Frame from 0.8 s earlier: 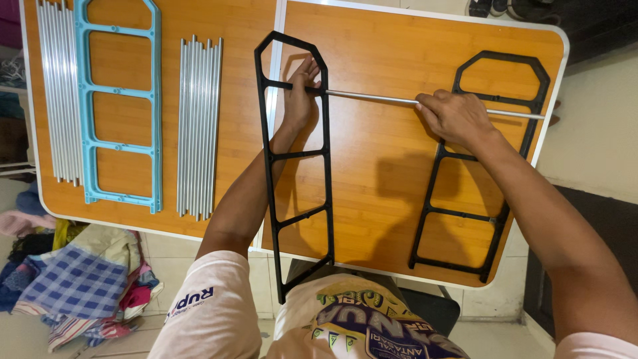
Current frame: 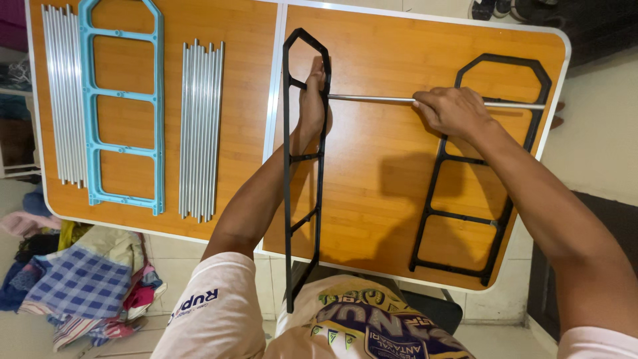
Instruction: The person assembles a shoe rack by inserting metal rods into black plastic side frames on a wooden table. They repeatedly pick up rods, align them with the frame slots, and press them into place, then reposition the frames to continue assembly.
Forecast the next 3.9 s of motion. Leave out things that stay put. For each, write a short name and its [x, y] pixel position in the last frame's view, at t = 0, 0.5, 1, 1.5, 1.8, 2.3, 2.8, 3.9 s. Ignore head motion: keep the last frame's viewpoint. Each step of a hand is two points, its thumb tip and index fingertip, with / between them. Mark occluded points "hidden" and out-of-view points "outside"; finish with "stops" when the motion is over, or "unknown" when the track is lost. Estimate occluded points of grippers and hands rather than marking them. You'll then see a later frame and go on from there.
black plastic side frame: [305, 158] [301, 157] [294, 147] [294, 148] [298, 147] [299, 145] [317, 159] [317, 159]
silver metal rod: [433, 101] [425, 104] [420, 101] [413, 100] [413, 100] [413, 104] [422, 110] [407, 99]
left hand: [320, 74]/[321, 60] [314, 71]/[319, 59] [321, 59]/[321, 56] [324, 59]/[326, 71] [330, 66]/[324, 72] [302, 92]/[290, 70] [283, 111]/[274, 87] [468, 127]/[476, 108]
right hand: [416, 105]/[417, 102] [408, 106]/[409, 104] [404, 103]/[408, 100] [402, 105]/[407, 102] [403, 104]/[409, 100] [411, 110]/[419, 90] [460, 144]/[475, 128] [507, 191]/[523, 182]

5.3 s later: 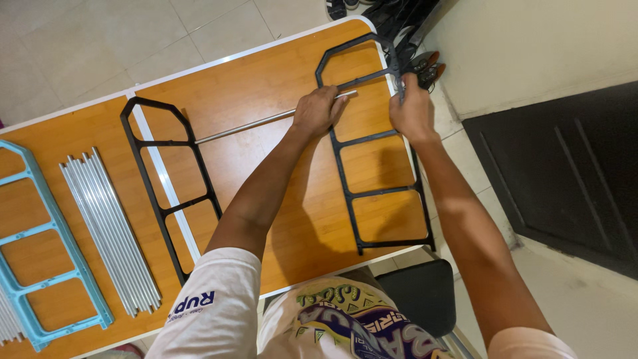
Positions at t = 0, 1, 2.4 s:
right hand: [398, 95]/[403, 78] [378, 99]/[384, 67] [360, 96]/[359, 83]

